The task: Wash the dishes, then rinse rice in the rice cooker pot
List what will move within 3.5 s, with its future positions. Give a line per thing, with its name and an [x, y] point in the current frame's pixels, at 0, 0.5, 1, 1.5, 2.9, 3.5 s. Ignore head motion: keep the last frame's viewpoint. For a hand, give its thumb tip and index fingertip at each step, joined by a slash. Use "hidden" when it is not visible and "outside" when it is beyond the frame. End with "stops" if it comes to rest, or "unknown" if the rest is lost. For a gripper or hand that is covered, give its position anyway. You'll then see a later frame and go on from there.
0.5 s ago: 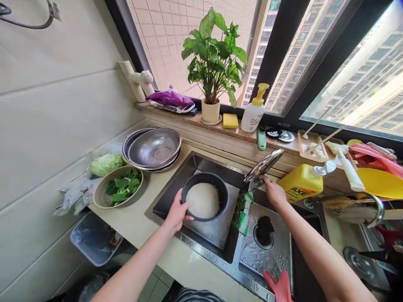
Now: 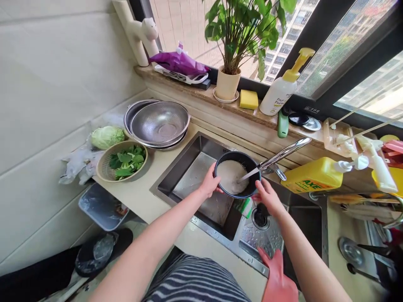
rice cooker inner pot: [237, 174] [232, 181] [231, 181] [233, 180] [237, 187] [242, 192]
left hand: [222, 181]/[219, 163] [219, 186]/[218, 175] [219, 187]/[219, 176] [220, 183]/[219, 172] [223, 191]/[220, 172] [227, 198]/[220, 176]
right hand: [255, 184]/[255, 179] [250, 194]/[252, 185] outside unknown

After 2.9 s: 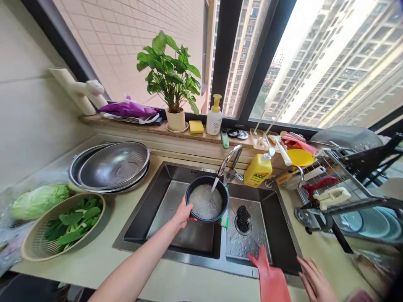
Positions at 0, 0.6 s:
right hand: [290, 257]/[283, 243] [242, 186]/[235, 176]

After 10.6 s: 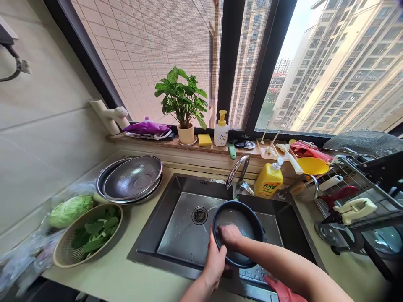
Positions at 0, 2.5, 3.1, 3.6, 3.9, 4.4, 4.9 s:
rice cooker inner pot: [238, 234] [197, 239] stops
left hand: [227, 244]/[211, 226] [184, 247]/[182, 221] [189, 246]/[190, 220] [192, 247]/[193, 221] [192, 247]/[195, 221] [194, 248]/[197, 221] [196, 249]/[199, 222]
right hand: [219, 236]/[219, 236] [212, 252]/[214, 233] stops

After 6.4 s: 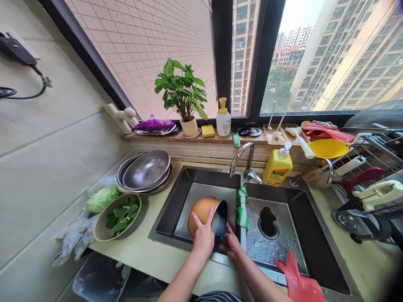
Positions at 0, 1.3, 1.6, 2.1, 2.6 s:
rice cooker inner pot: [208, 221] [209, 221] [209, 221] [210, 221] [214, 205]
left hand: [206, 233]/[210, 208] [208, 233]/[213, 210] [208, 233]/[214, 209] [209, 233]/[214, 209] [201, 214]/[194, 194]
right hand: [223, 238]/[224, 222] [223, 237]/[225, 222] [223, 237]/[226, 223] [223, 235]/[227, 223] [240, 196]/[239, 188]

